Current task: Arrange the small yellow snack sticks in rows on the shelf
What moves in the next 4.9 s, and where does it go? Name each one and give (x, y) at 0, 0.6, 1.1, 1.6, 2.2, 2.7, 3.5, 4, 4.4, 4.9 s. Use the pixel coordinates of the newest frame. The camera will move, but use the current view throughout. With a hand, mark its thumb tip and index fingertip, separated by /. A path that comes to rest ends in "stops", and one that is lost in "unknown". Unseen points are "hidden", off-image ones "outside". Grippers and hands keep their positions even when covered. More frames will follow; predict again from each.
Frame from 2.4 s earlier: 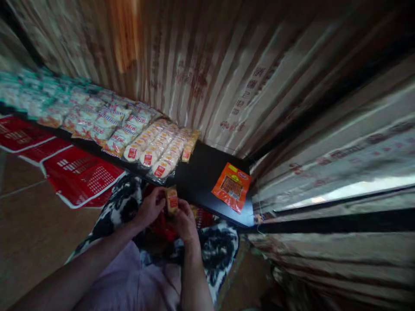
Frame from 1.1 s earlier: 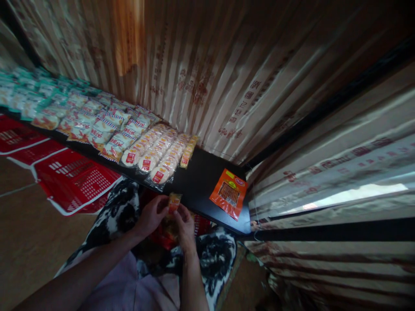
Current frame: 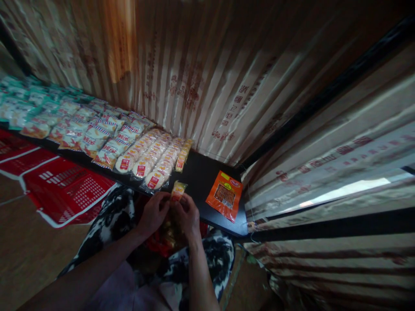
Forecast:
small yellow snack stick packet: (178, 193) (179, 184) (180, 179) (180, 173) (180, 170) (179, 169) (178, 168) (179, 168) stops
left hand: (167, 202)/(170, 197) (170, 196)/(175, 188) (173, 190)/(177, 183) (177, 187)/(180, 180) (179, 182)/(181, 177) (180, 182)/(182, 175) (180, 182)/(182, 174) (181, 182)/(182, 174) (171, 182)/(176, 172) (170, 182)/(174, 170)
right hand: (176, 202)/(178, 194) (179, 193)/(182, 183) (179, 186)/(182, 179) (180, 181)/(183, 175) (180, 176)/(182, 171) (180, 174)/(181, 169) (180, 174)/(182, 169) (181, 174)/(182, 169) (182, 173)/(184, 168) (185, 172)/(186, 169)

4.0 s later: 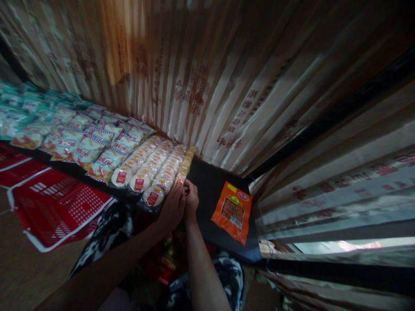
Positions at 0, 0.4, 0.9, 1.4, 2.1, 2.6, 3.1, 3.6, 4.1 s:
left hand: (182, 198)/(184, 188) (171, 200)/(177, 188) (170, 198)/(174, 185) (164, 201)/(167, 186) (164, 197)/(167, 183) (165, 195)/(167, 181) (166, 196)/(170, 183) (176, 182)/(177, 169) (176, 181)/(177, 171)
right hand: (182, 188)/(184, 181) (184, 187)/(186, 180) (187, 186)/(188, 182) (170, 193)/(168, 184) (172, 191)/(170, 184) (177, 192)/(174, 185) (188, 195)/(185, 187) (190, 177)/(193, 170) (186, 175)/(187, 169)

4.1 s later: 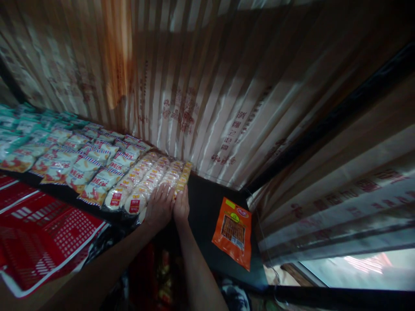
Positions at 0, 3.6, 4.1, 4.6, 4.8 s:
left hand: (173, 200)/(174, 189) (158, 274)/(163, 268) (157, 272)/(161, 273) (158, 275)/(160, 279) (159, 286)/(159, 288)
right hand: (182, 192)/(184, 186) (167, 268)/(164, 259) (167, 268)/(164, 258) (167, 263)/(162, 255) (168, 264)/(162, 259)

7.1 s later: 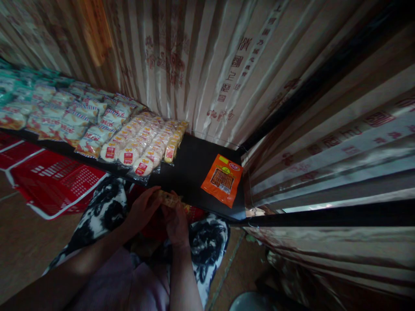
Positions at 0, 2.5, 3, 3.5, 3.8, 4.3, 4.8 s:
small yellow snack stick packet: (169, 200) (158, 213) (157, 210) (159, 205) (160, 202) (161, 200) (162, 198)
left hand: (160, 197)/(160, 188) (155, 202)/(155, 217) (154, 190)/(151, 215) (154, 191)/(158, 204) (152, 191)/(156, 199) (154, 199)/(157, 197) (153, 200)/(157, 199)
right hand: (179, 203)/(175, 193) (169, 206)/(165, 198) (169, 206)/(166, 204) stops

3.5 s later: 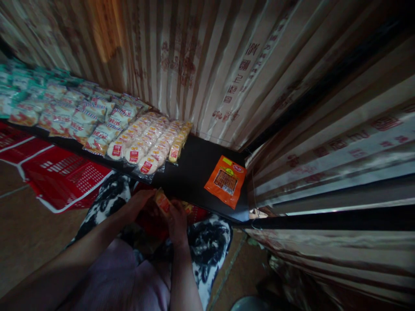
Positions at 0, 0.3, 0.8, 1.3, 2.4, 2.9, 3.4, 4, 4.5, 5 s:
small yellow snack stick packet: (163, 203) (164, 201) (166, 198) (166, 196) (167, 189) (171, 179) (172, 172) (176, 165) (176, 161) (173, 158)
left hand: (159, 189)/(163, 202) (157, 189)/(161, 197) (159, 196)/(161, 196) (158, 198)/(161, 197) (158, 195)/(162, 191) (161, 187)/(166, 183) (162, 183)/(168, 176) (168, 180)/(173, 172) (170, 177)/(174, 169) (167, 174)/(173, 167)
right hand: (171, 205)/(170, 205) (171, 205)/(170, 205) (170, 204)/(171, 203) (170, 204)/(171, 203) (168, 200)/(170, 197) (172, 190)/(173, 188) (172, 181)/(173, 176) (175, 172)/(177, 171) (177, 168)/(178, 166) (175, 164)/(176, 162)

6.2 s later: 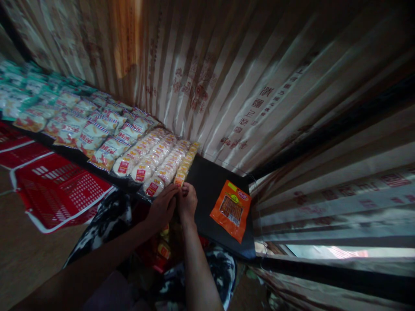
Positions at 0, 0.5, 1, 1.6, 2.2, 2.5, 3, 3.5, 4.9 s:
left hand: (173, 198)/(181, 191) (161, 201)/(171, 195) (157, 195)/(161, 182) (159, 193)/(163, 180) (166, 185)/(169, 170) (168, 182)/(172, 168) stops
right hand: (181, 188)/(182, 185) (183, 188)/(183, 186) (167, 195)/(164, 188) (173, 194)/(169, 187) (186, 182)/(191, 175) (185, 180)/(192, 173) (182, 174)/(190, 169) (180, 174)/(189, 166) (177, 183)/(186, 176)

